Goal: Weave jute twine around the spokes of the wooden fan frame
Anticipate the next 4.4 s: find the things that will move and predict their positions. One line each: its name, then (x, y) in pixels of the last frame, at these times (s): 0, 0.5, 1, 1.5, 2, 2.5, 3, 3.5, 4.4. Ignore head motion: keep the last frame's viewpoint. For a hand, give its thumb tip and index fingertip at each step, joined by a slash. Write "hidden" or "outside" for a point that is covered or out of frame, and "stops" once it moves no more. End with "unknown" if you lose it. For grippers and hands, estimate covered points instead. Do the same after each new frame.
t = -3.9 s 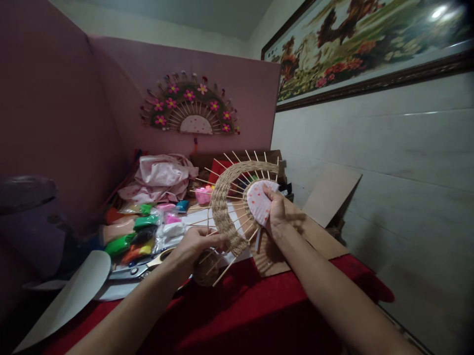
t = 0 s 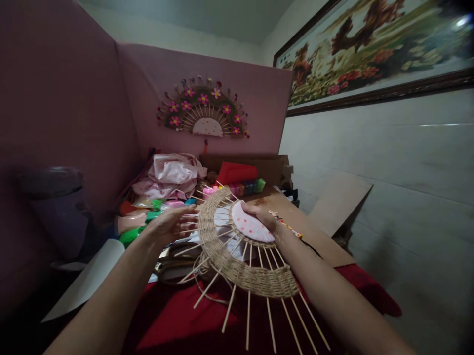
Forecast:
wooden fan frame with woven jute: (238, 240) (222, 220) (219, 224) (218, 222) stops
left hand: (196, 208)/(197, 212) (179, 206)/(181, 205) unknown
right hand: (241, 205)/(233, 212) (250, 197)/(239, 204) (245, 204)/(237, 207) (235, 233)/(236, 236) (241, 248)/(242, 247) (240, 250)/(241, 249) (240, 250)/(239, 248) (238, 250)/(238, 247) (239, 246)/(238, 244)

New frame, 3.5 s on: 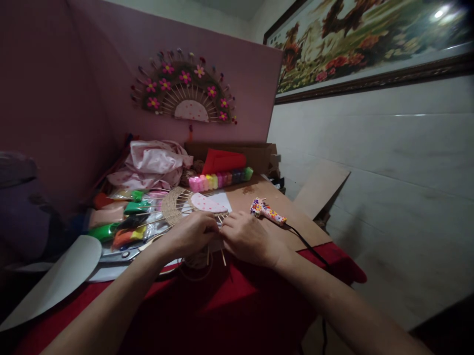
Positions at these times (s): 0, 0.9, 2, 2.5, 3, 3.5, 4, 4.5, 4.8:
floral patterned hot glue gun: (264, 211) (264, 211) (268, 205) (266, 209) (244, 230) (240, 229) (238, 232) stops
right hand: (223, 238)/(223, 235) (224, 234)/(224, 232) (271, 210)/(269, 197) (269, 224)/(265, 228) (247, 248)/(248, 250) (242, 247)/(245, 250) (240, 251)/(245, 250) (240, 254)/(247, 254) (240, 253)/(247, 254)

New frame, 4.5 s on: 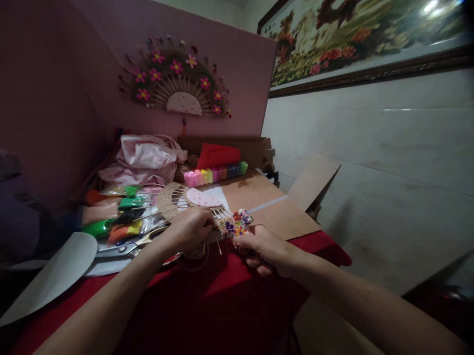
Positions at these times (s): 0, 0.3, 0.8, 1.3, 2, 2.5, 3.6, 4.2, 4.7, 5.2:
floral patterned hot glue gun: (235, 225) (235, 225) (236, 225) (236, 225) (236, 225) (237, 223) hidden (270, 203) stops

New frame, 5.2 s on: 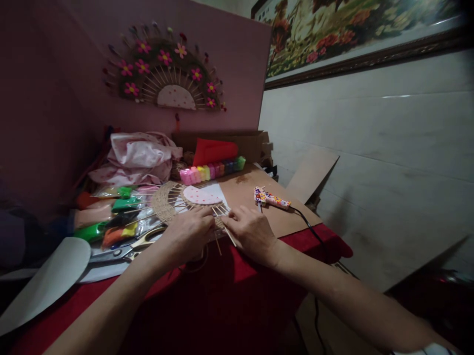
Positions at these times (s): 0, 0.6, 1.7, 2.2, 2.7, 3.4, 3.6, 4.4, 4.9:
wooden fan frame with woven jute: (195, 205) (196, 206) (195, 203) (194, 203) (190, 205) (185, 207) stops
right hand: (226, 228)/(224, 223) (228, 229)/(216, 221) (222, 223)/(216, 220) (222, 240)/(215, 224) (229, 210)/(231, 224) (225, 216)/(224, 220) (225, 215)/(224, 221) (225, 211)/(220, 225) (226, 212)/(225, 226)

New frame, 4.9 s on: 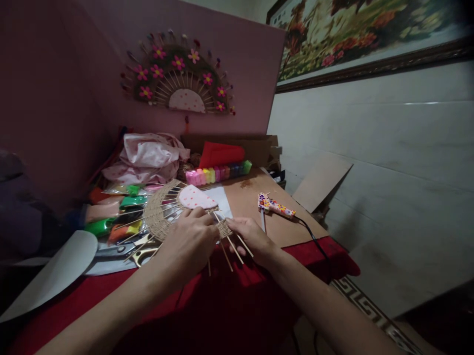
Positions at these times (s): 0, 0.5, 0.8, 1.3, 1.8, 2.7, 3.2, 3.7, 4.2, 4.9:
floral patterned hot glue gun: (273, 205) (273, 205) (273, 205) (270, 203) (283, 189) (239, 225) stops
right hand: (226, 218)/(225, 232) (226, 219)/(226, 232) (226, 220)/(224, 235) (274, 208)/(270, 198) (274, 200)/(275, 206) (241, 243)/(249, 251) (238, 246)/(250, 251) (237, 247)/(246, 252) (236, 247)/(247, 251) (239, 247)/(252, 252)

